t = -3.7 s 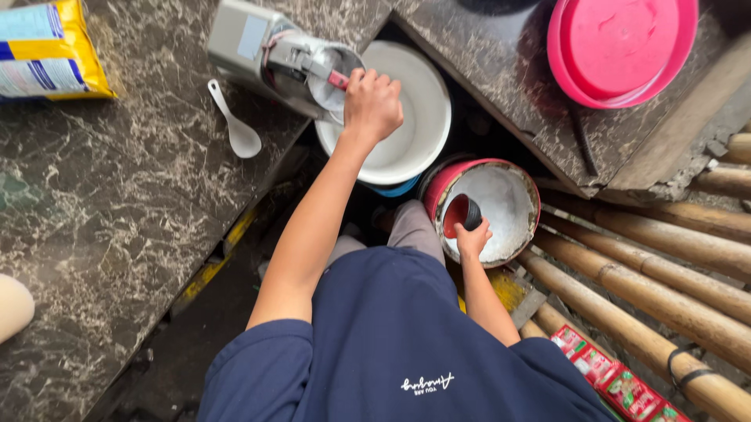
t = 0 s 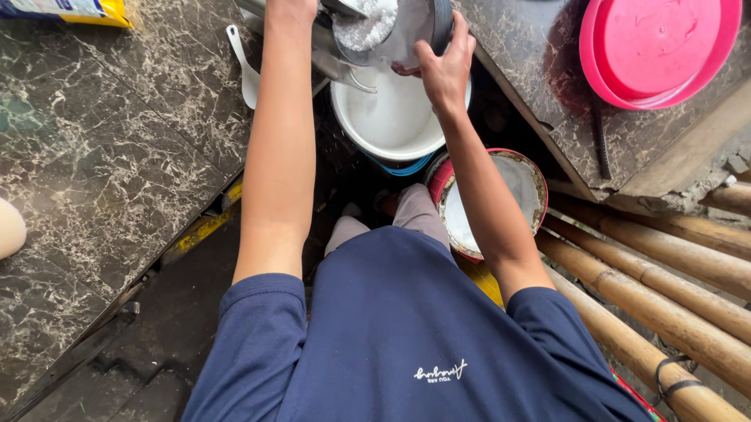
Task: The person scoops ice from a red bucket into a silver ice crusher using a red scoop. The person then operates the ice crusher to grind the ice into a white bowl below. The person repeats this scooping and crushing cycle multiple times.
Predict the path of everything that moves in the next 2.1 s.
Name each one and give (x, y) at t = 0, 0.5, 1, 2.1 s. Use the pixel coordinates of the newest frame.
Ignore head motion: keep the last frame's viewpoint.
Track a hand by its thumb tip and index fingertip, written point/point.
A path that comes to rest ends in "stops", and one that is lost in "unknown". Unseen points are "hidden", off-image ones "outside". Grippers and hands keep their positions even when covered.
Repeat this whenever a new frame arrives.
red and black scoop bowl: (420, 30) (425, 18) (475, 129) (476, 196)
right hand: (423, 44)/(454, 5) (411, 28)/outside (477, 139)/(490, 131) (476, 199)/(491, 202)

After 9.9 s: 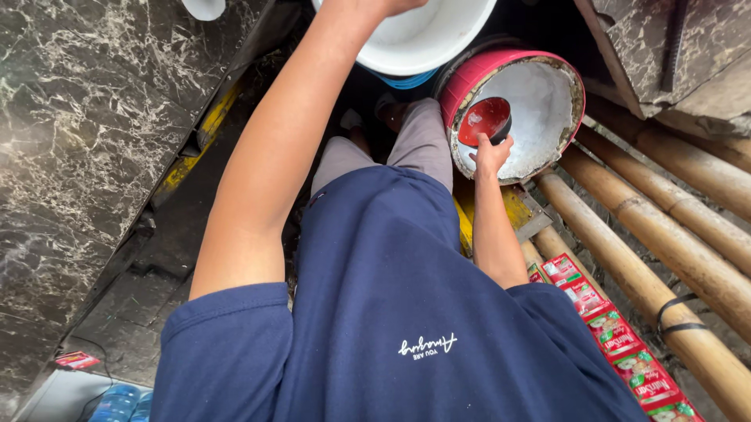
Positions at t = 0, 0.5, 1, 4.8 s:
red and black scoop bowl: (485, 121) (500, 138) (495, 150) outside
right hand: (481, 133)/(503, 131) (497, 143)/(529, 140) (490, 167)/(513, 144) outside

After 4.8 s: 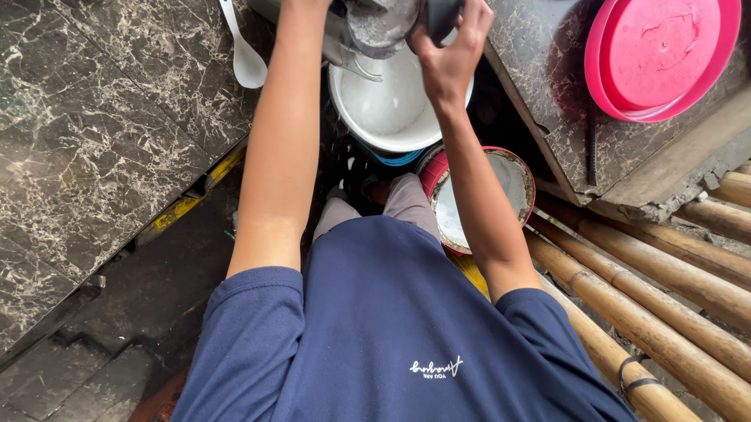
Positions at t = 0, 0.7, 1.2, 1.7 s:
red and black scoop bowl: (439, 19) (458, 89) (450, 45) (469, 141)
right hand: (423, 28)/outside (464, 106)/(474, 90) (462, 67)/(477, 44) (478, 166)/(482, 156)

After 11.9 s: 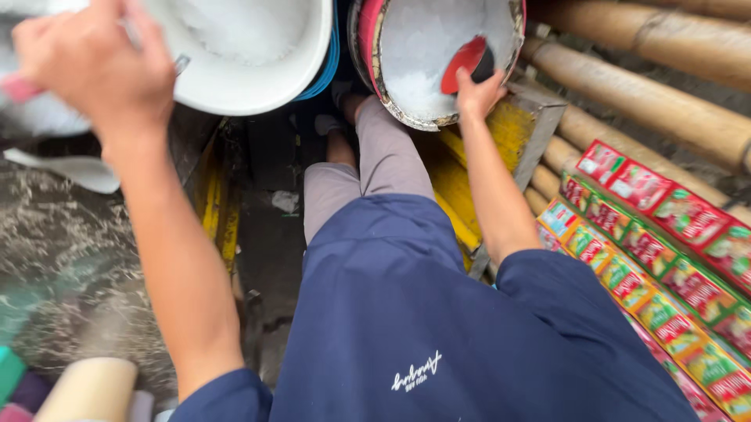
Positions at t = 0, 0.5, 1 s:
red and black scoop bowl: (468, 64) (413, 49) hidden
ice crusher press lever with red handle: (23, 86) (97, 37) (110, 31)
left hand: (127, 36)/(123, 41) (106, 27)/(115, 35) (120, 12)/(128, 20)
right hand: (460, 67)/(503, 65) (430, 79)/(416, 35) (428, 27)/(435, 16)

